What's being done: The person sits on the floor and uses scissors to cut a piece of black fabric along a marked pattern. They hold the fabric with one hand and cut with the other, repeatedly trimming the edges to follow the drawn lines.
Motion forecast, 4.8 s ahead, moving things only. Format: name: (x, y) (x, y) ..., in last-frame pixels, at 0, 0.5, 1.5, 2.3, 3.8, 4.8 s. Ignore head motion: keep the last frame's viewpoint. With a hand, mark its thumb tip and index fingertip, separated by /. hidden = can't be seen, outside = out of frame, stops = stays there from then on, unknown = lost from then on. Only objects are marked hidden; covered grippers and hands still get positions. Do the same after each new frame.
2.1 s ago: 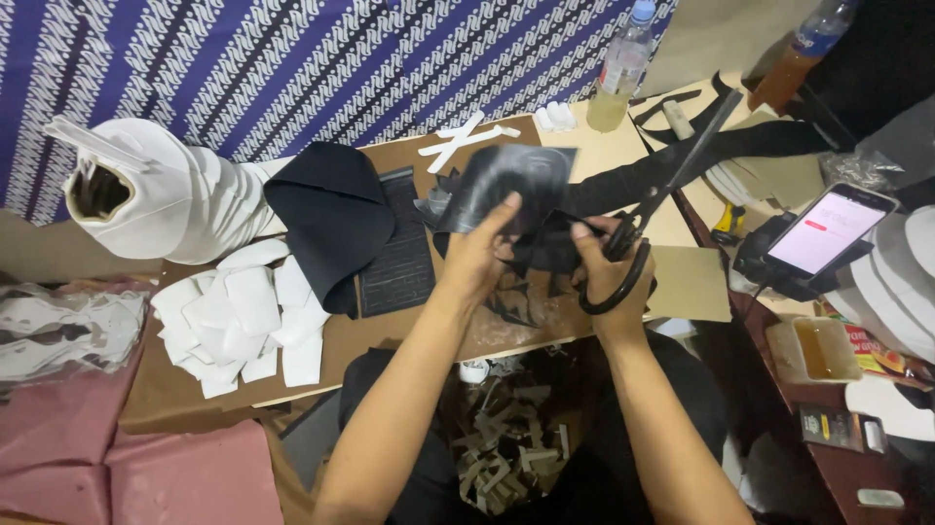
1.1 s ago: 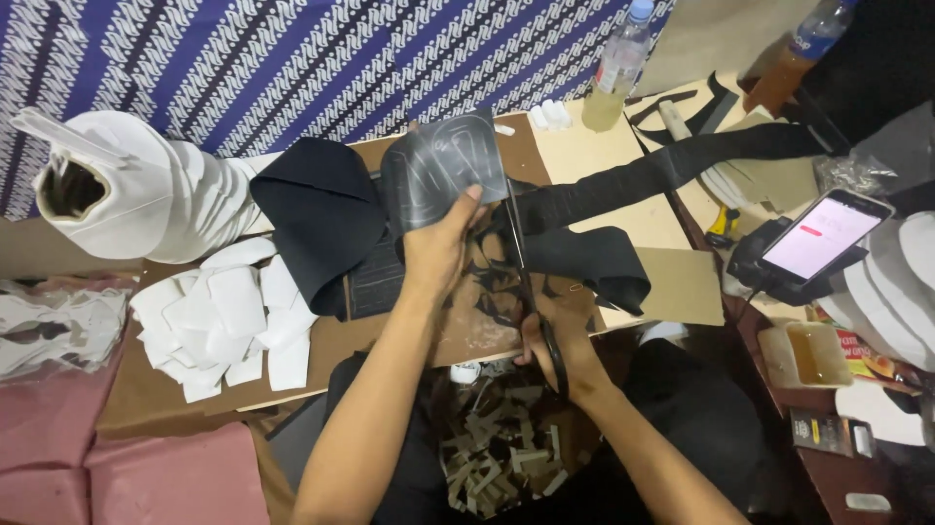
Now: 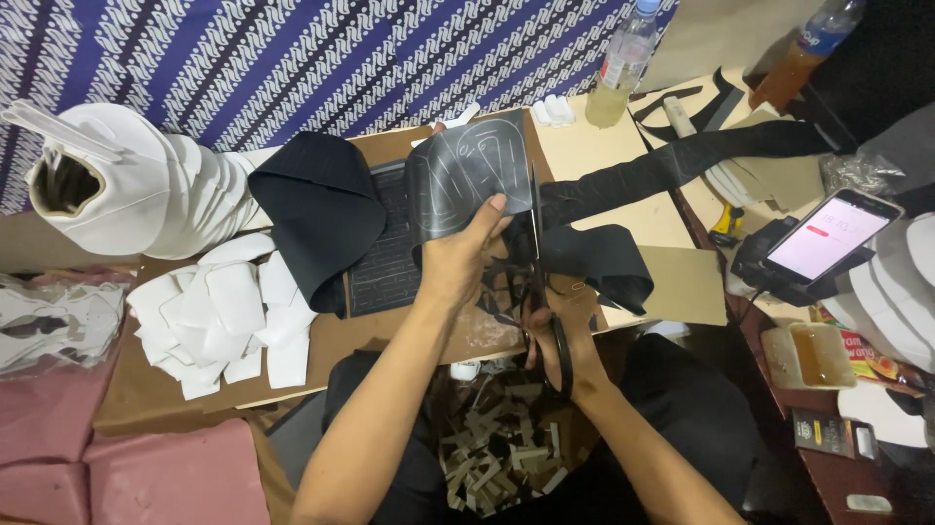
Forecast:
large black scissors: (541, 284) (537, 284) (535, 282) (553, 274) (575, 261) (568, 261)
black fabric sheet with drawn patterns: (469, 175) (466, 174) (465, 170) (492, 186) (512, 197) (507, 202)
left hand: (508, 195)/(485, 168) (508, 187)/(487, 165) (503, 190)/(478, 170) (532, 210)/(502, 185) (536, 234)/(517, 199) (559, 203)/(524, 188)
right hand: (528, 308)/(520, 308) (527, 305)/(528, 345) (524, 303)/(527, 347) (545, 293)/(536, 332) (583, 289)/(549, 317) (564, 287)/(542, 315)

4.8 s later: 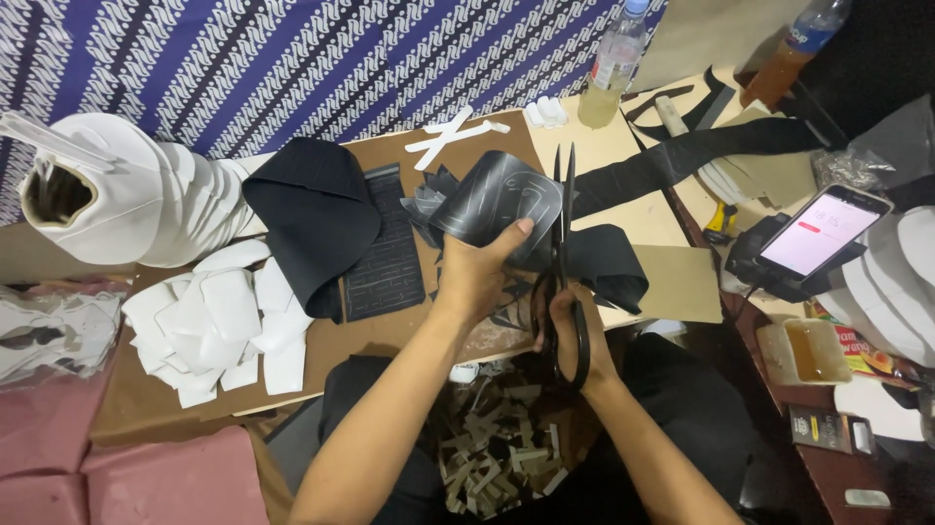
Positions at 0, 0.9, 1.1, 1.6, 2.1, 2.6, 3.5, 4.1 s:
large black scissors: (562, 262) (554, 272) (553, 277) (549, 289) (550, 293) (550, 293) (556, 289) (555, 287)
black fabric sheet with drawn patterns: (501, 204) (487, 201) (483, 202) (480, 204) (478, 204) (492, 215) (510, 193) (514, 206)
left hand: (552, 205)/(517, 190) (524, 219)/(497, 190) (518, 222)/(497, 189) (506, 229)/(493, 191) (498, 235)/(490, 194) (515, 255)/(508, 210) (530, 226)/(510, 153) (527, 247)/(521, 174)
right hand: (558, 288)/(538, 316) (550, 306)/(542, 331) (550, 308)/(540, 333) (560, 315)/(546, 346) (562, 324)/(553, 362) (558, 321)/(537, 348) (566, 306)/(543, 344) (568, 314)/(542, 343)

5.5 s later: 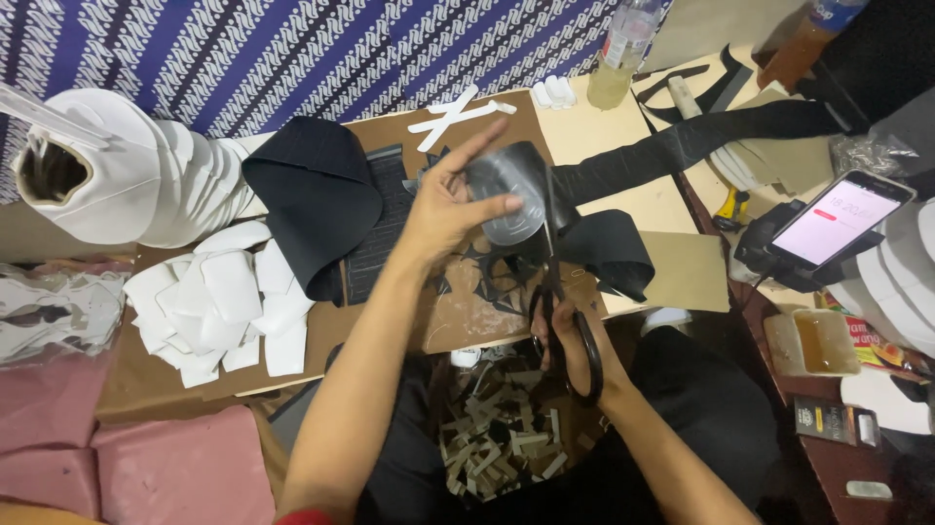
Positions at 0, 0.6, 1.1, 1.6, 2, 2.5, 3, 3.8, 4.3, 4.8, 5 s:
large black scissors: (557, 274) (562, 267) (553, 272) (552, 277) (551, 275) (557, 272) (557, 271) (613, 209) (631, 205) (537, 281) (538, 266)
black fabric sheet with drawn patterns: (517, 190) (534, 184) (531, 190) (531, 192) (532, 196) (542, 204) (542, 203) (601, 225) stops
small black fabric cutout: hidden hidden hidden hidden hidden hidden hidden (529, 252) (535, 184) (496, 158) (503, 164)
left hand: (537, 211)/(511, 132) (553, 214)/(527, 146) (534, 220)/(520, 143) (534, 230)/(524, 142) (525, 231)/(525, 137) (542, 243)/(538, 156) (542, 238)/(539, 155) (531, 298)/(559, 218) (539, 208)/(532, 177) (508, 189)/(489, 159) (516, 197)/(498, 168)
right hand: (563, 298)/(537, 333) (564, 276)/(533, 316) (562, 292)/(539, 333) (557, 298)/(546, 338) (551, 302)/(545, 338) (560, 287)/(545, 328) (556, 284)/(546, 330) (545, 251)/(561, 242) (578, 211)/(571, 231) (536, 286)/(512, 295) (543, 278)/(514, 304)

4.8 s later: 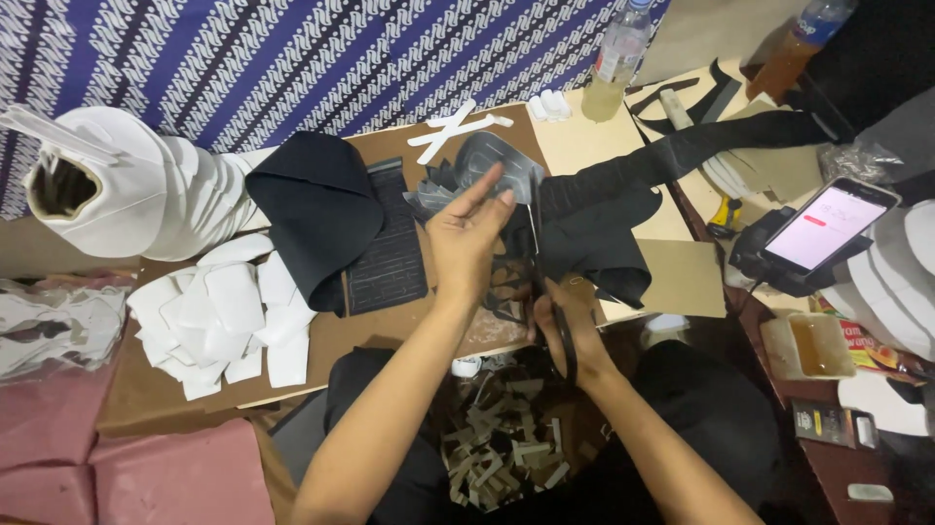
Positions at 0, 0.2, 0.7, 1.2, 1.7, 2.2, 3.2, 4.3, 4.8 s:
large black scissors: (542, 289) (543, 274) (543, 271) (542, 272) (548, 267) (545, 267) (553, 276) stops
small black fabric cutout: (500, 169) (507, 176) (508, 176) (508, 177) (519, 182) (519, 183) (530, 214) stops
left hand: (512, 199)/(493, 171) (520, 207)/(502, 179) (522, 206)/(504, 179) (520, 202)/(501, 175) (525, 209)/(510, 173) (518, 214)/(506, 172) (521, 216)/(519, 219) (521, 202)/(529, 215) (517, 204)/(526, 214)
right hand: (541, 293)/(517, 303) (548, 286)/(519, 312) (550, 284)/(526, 325) (545, 289)/(530, 325) (555, 284)/(534, 331) (554, 287)/(530, 326) (580, 277)/(534, 327) (560, 284)/(548, 328) (559, 285)/(550, 338)

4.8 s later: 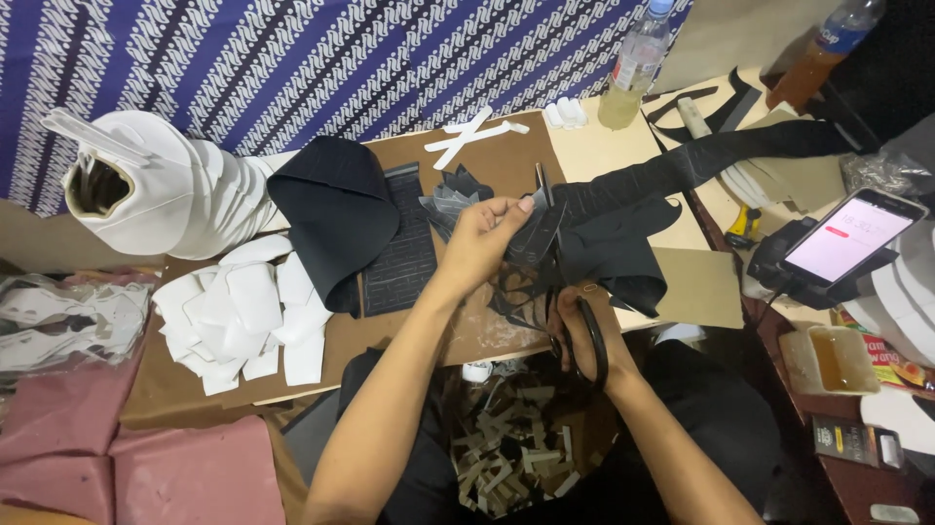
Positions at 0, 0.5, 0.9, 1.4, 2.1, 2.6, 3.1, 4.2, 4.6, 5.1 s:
large black scissors: (562, 277) (588, 254) (627, 247) (709, 231) (700, 246) (671, 209) (675, 214) (547, 302) (572, 276) (557, 289)
black fabric sheet with drawn patterns: (614, 238) (614, 238) (614, 238) (613, 232) (636, 190) (644, 248) (690, 304) (521, 178) (562, 193) (527, 221)
small black fabric cutout: (532, 213) (486, 189) (467, 209) stops
left hand: (526, 204)/(535, 214) (476, 200)/(468, 189) (503, 240)/(491, 237) (587, 281)/(573, 245) (581, 191)/(561, 174) (577, 223)/(563, 204) (555, 297)/(560, 275) (512, 193)/(492, 147) (513, 182)/(493, 148) (510, 209)/(488, 140)
right hand: (567, 285)/(557, 338) (599, 253)/(573, 316) (643, 247)/(598, 300) (738, 243)/(668, 283) (694, 241)/(645, 285) (608, 232)/(627, 238) (592, 245)/(619, 244) (551, 321)/(536, 345) (578, 290)/(554, 320) (557, 307)/(559, 335)

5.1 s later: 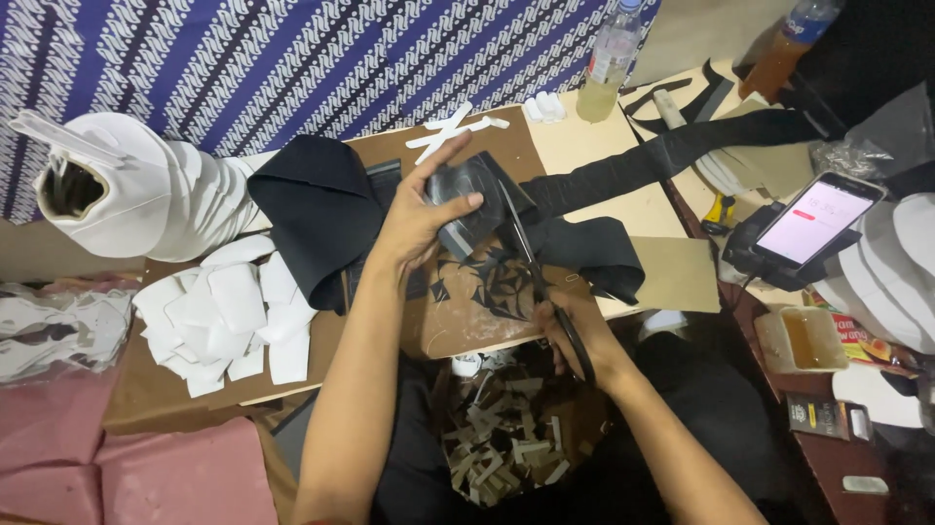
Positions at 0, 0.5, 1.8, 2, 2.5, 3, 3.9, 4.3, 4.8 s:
black fabric sheet with drawn patterns: (476, 201) (487, 216) (488, 218) (488, 216) (491, 213) (502, 233) (500, 245) (493, 248) (482, 249)
left hand: (487, 205)/(464, 138) (498, 225)/(493, 172) (502, 226)/(494, 175) (501, 225)/(494, 175) (503, 230)/(494, 169) (517, 248)/(514, 184) (514, 207)/(509, 216) (510, 213)/(505, 219) (503, 218)/(497, 222)
right hand: (538, 300)/(541, 328) (535, 312)/(534, 356) (533, 312)/(530, 356) (530, 308)/(535, 362) (528, 316)/(536, 363) (542, 302)/(525, 339) (536, 293)/(513, 319) (550, 294)/(521, 335) (551, 303)/(533, 344)

